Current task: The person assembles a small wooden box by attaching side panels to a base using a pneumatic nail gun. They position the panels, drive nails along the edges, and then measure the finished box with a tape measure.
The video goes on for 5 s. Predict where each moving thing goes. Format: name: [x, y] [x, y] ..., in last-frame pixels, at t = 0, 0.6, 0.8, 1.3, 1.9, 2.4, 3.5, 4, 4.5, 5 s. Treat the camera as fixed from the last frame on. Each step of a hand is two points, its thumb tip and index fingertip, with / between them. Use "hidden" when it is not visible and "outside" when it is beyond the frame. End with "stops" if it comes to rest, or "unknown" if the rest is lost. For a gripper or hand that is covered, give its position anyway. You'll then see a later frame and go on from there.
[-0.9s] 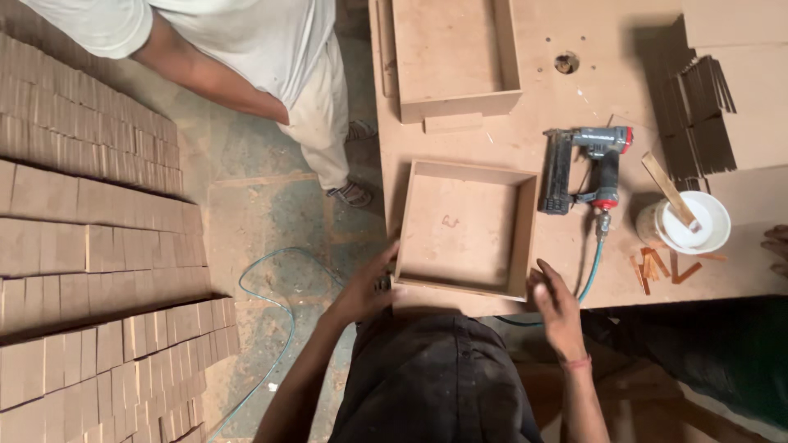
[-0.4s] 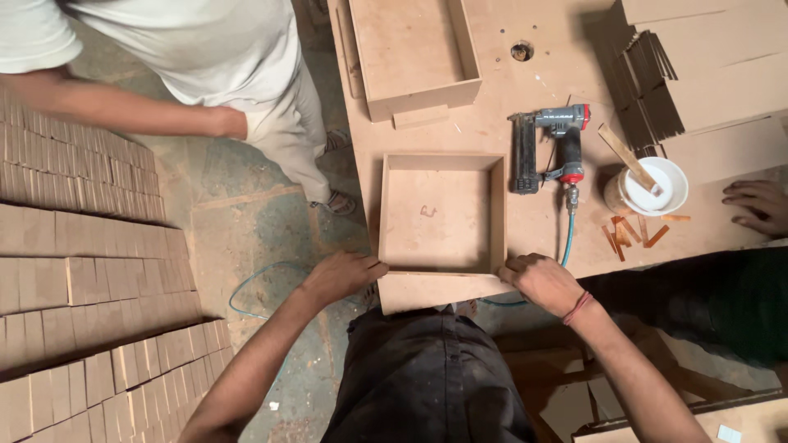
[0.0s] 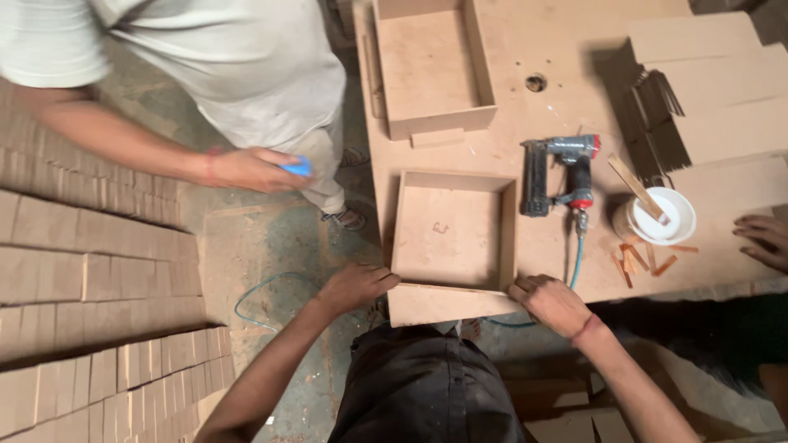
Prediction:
blue tape measure: [297, 167] [404, 268] [430, 278] [448, 331] [542, 305] [535, 297] [537, 290] [537, 290] [536, 244] [526, 227]
left hand: [383, 285]/[392, 280] [367, 284]/[371, 283] [376, 294]/[379, 295] [449, 335]/[439, 335] [400, 281]/[399, 278] [374, 283]/[373, 282] [366, 288]/[371, 281] [366, 286]/[371, 280] [374, 223]/[377, 219] [369, 224]/[372, 222]
right hand: [524, 303]/[514, 289] [396, 272]/[390, 253] [422, 290]/[426, 259] [449, 348]/[451, 279] [527, 301]/[535, 303] [522, 296]/[528, 298] [524, 290]/[531, 288] [524, 291]/[535, 294] [526, 246]/[528, 248] [516, 225]/[524, 233]

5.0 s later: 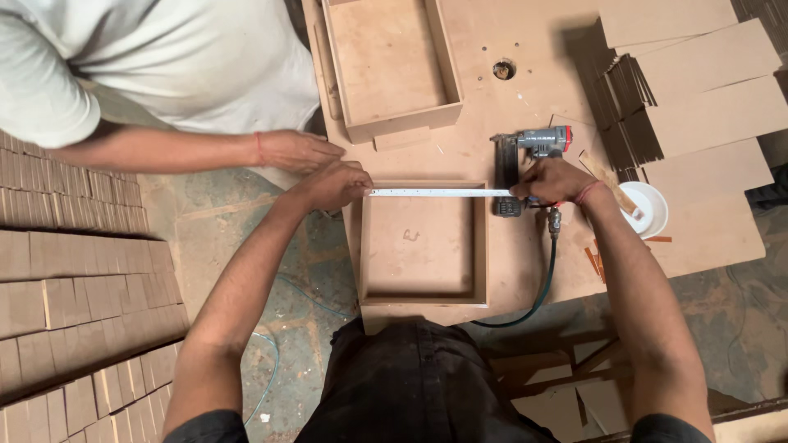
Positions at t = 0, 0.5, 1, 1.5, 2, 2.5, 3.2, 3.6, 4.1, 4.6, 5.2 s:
blue tape measure: [527, 193] [528, 194] [526, 195] [523, 196] [527, 201] [535, 344] [494, 365] [492, 367] [490, 367] [444, 370] [442, 366]
left hand: [364, 192]/[367, 190] [363, 194]/[365, 193] [362, 197]/[363, 195] [361, 196]/[364, 193] [365, 192]/[366, 190] [446, 197]/[449, 197] [449, 172]/[456, 178] [444, 177]/[454, 181] [452, 178]/[459, 181] [409, 175]/[418, 178] [399, 176]/[406, 178]
right hand: [515, 191]/[524, 199] [516, 193]/[521, 195] [512, 193]/[519, 200] [510, 196]/[516, 202] [516, 200]/[520, 204] [528, 333]/[530, 345] [490, 351]/[487, 363] [488, 351]/[485, 366] [489, 353]/[482, 369] [444, 355]/[438, 368] [440, 353]/[436, 369]

